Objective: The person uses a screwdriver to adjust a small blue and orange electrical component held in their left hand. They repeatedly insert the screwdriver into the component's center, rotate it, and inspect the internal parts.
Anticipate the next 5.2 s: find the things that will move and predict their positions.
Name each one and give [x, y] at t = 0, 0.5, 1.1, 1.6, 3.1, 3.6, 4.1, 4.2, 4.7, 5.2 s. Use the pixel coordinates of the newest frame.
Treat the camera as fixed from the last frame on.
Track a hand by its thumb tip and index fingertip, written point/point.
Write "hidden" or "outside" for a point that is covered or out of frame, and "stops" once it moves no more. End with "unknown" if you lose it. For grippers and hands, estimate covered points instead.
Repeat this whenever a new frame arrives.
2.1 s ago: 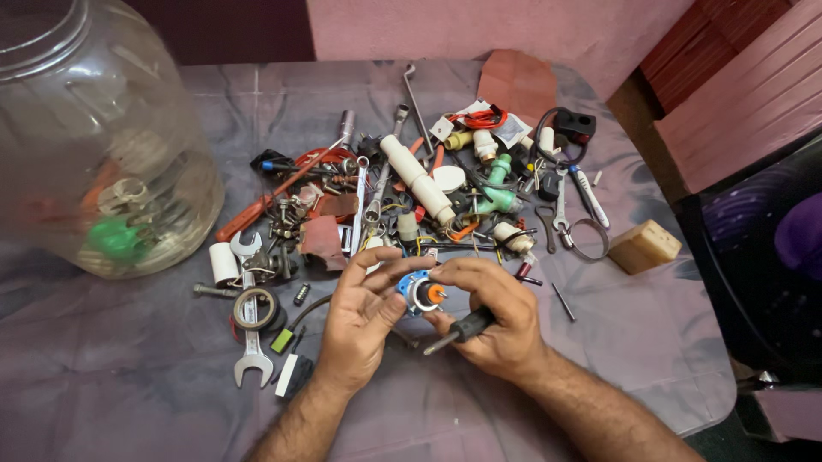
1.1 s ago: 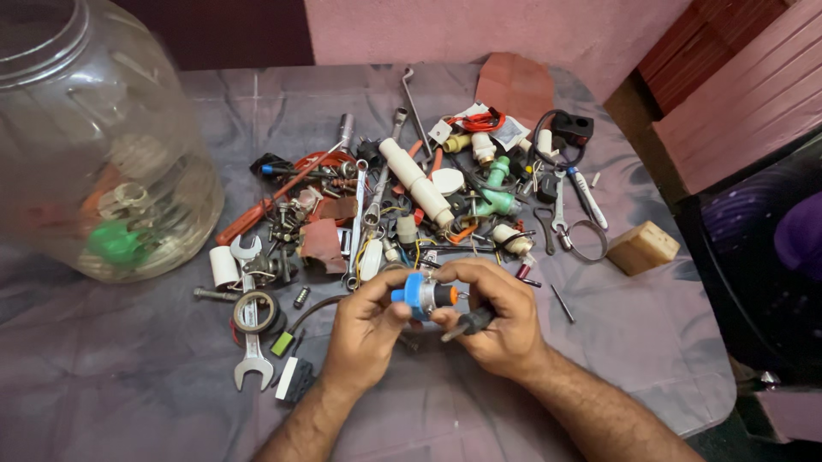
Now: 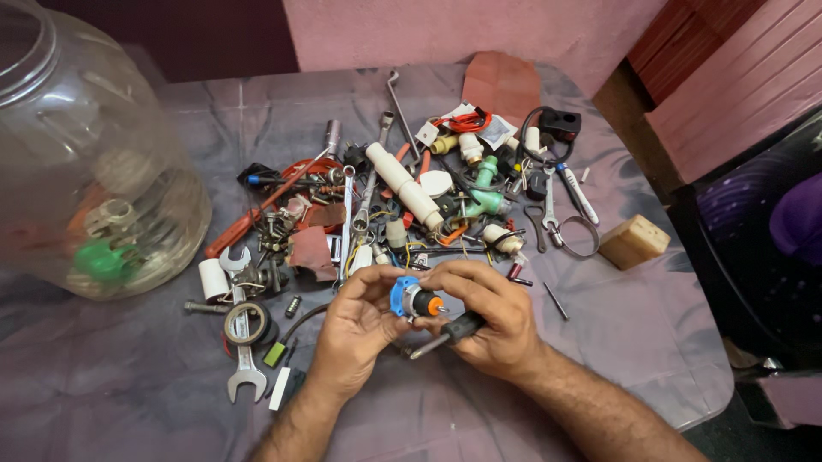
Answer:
blue and orange electrical component: [416, 300] [416, 300] [409, 302] [368, 275] stops
black-handled screwdriver: [455, 332] [453, 332] [448, 335] [451, 280] [441, 282] stops
left hand: [406, 318]/[403, 274] [380, 314]/[403, 268] [398, 311]/[414, 276] [348, 282]/[364, 253] [353, 293]/[364, 260] [345, 291]/[365, 259] [350, 290]/[364, 257] [348, 290]/[361, 255] [352, 290]/[367, 259] [352, 289]/[367, 259]
right hand: [419, 327]/[429, 281] [419, 325]/[428, 281] [420, 327]/[423, 284] [441, 288]/[445, 260] [444, 291]/[444, 267] [442, 293]/[441, 266] [440, 294]/[445, 269] [440, 294]/[443, 273] [435, 292]/[442, 276] [437, 301]/[457, 275]

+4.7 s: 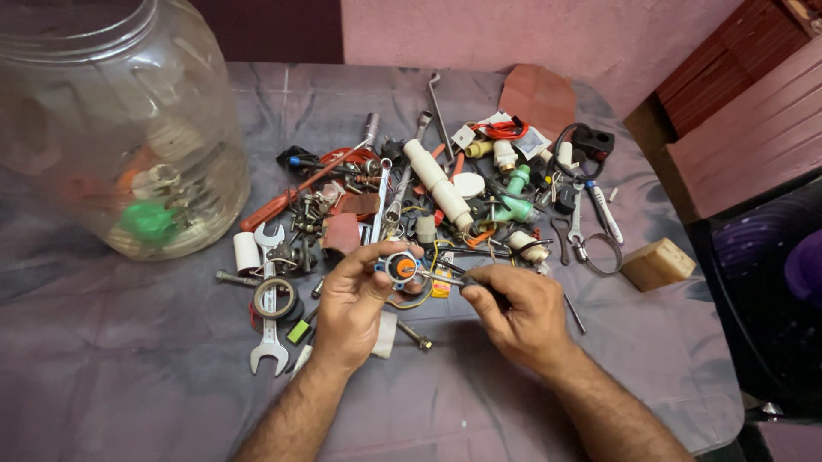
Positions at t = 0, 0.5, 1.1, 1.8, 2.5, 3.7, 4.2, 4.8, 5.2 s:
blue and orange electrical component: [402, 268] [402, 267] [400, 265] [401, 264] [394, 257] stops
black-handled screwdriver: [469, 285] [469, 286] [466, 286] [467, 285] [468, 278] [457, 291] stops
left hand: [387, 276]/[402, 249] [387, 276]/[402, 249] [385, 274]/[400, 246] [388, 273]/[403, 246] [385, 268]/[389, 228] [398, 270]/[384, 240] [401, 272]/[387, 242] stops
right hand: [463, 289]/[471, 274] [461, 299]/[483, 275] [458, 293]/[466, 278] [459, 291]/[468, 277] [463, 285]/[469, 272] [449, 300]/[463, 279] [448, 302]/[470, 285] [457, 285]/[458, 293] [450, 293]/[452, 305]

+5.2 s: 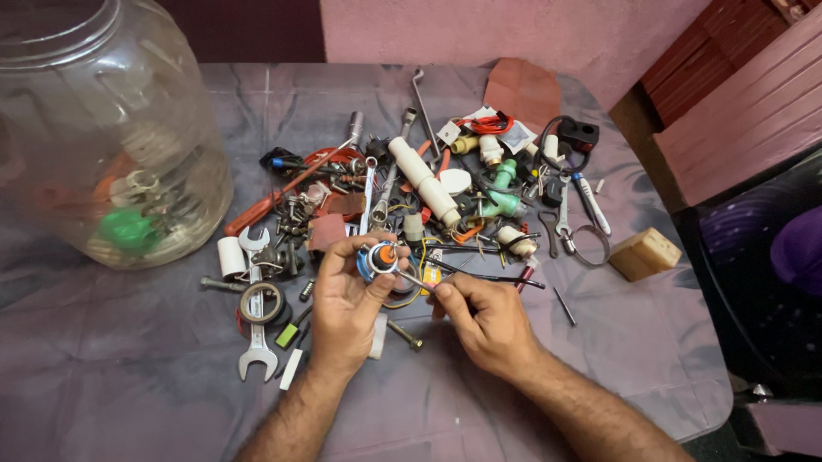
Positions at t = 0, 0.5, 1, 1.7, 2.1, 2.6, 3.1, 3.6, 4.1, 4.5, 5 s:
blue and orange electrical component: [380, 258] [378, 257] [378, 259] [420, 285] [436, 299] [390, 266] [384, 263] [379, 268] [421, 280] [406, 275] [383, 255]
black-handled screwdriver: [441, 294] [441, 294] [440, 293] [466, 296] [480, 299] [468, 287] [452, 293] [444, 299] [460, 292] [458, 286] [449, 292]
left hand: [392, 274]/[376, 246] [390, 272]/[375, 243] [391, 275]/[374, 244] [423, 303]/[422, 262] [413, 302]/[438, 271] [390, 282]/[381, 247] [383, 274]/[380, 243] [371, 274]/[378, 249] [401, 294]/[418, 254] [407, 287]/[407, 251] [385, 269]/[381, 234]
right hand: [437, 291]/[440, 303] [434, 308]/[455, 290] [435, 302]/[450, 296] [442, 303]/[452, 262] [452, 300]/[461, 278] [459, 292]/[457, 269] [444, 299]/[449, 278] [435, 308]/[440, 283] [438, 299]/[446, 268] [444, 298]/[451, 263] [441, 297]/[451, 277]

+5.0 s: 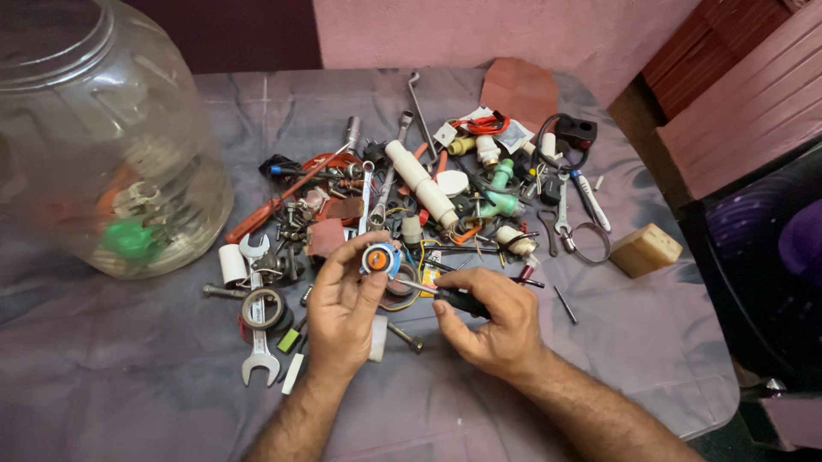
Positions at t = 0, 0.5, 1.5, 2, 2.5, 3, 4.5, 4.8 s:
left hand: [381, 275]/[377, 240] [396, 285]/[382, 254] [390, 282]/[377, 257] [387, 284]/[379, 250] [380, 273]/[372, 242] [380, 272]/[372, 245] [384, 274]/[379, 247] [384, 274]/[380, 246]

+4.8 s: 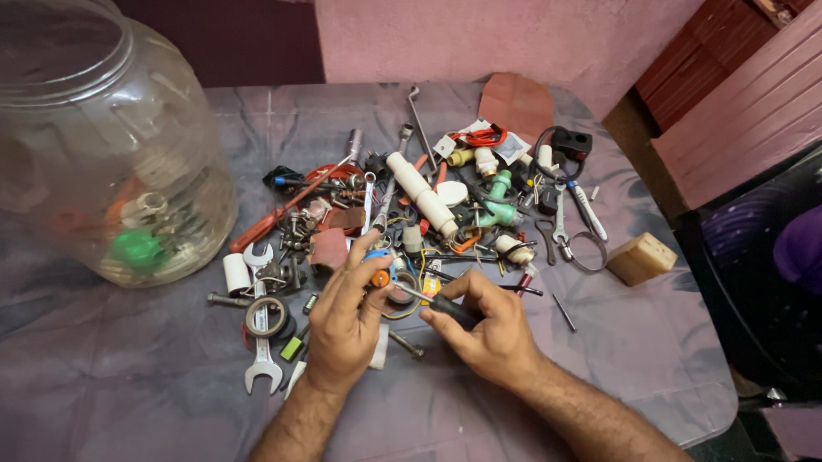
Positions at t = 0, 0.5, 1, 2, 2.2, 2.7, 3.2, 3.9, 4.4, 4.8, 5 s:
blue and orange electrical component: [380, 271] [378, 271] [377, 273] [379, 271] [378, 272] [392, 279] stops
black-handled screwdriver: [439, 304] [437, 304] [438, 305] [439, 302] [456, 281] stops
left hand: [386, 282]/[383, 255] [385, 282]/[380, 255] [386, 283]/[370, 245] [390, 285]/[376, 249] [391, 286]/[367, 248] [392, 289]/[389, 249] stops
right hand: [431, 314]/[449, 302] [427, 313]/[439, 301] [429, 313]/[446, 299] [430, 312]/[440, 292] [446, 290]/[457, 268] [450, 285]/[459, 262] stops

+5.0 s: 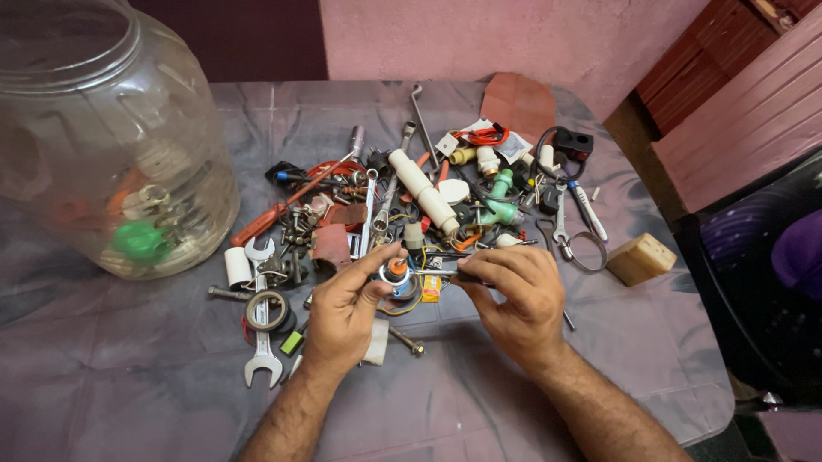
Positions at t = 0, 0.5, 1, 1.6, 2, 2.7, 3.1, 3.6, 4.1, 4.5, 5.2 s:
black-handled screwdriver: [462, 273] [461, 274] [459, 275] [458, 275] [457, 278] [457, 286] stops
right hand: [459, 280]/[465, 261] [456, 281]/[465, 261] [453, 283]/[460, 259] [449, 287]/[455, 257] [450, 290]/[454, 260] [448, 298]/[465, 275] [447, 296]/[461, 282] [443, 293]/[451, 275] [445, 304]/[448, 282] [449, 305]/[458, 281] [448, 295]/[454, 276]

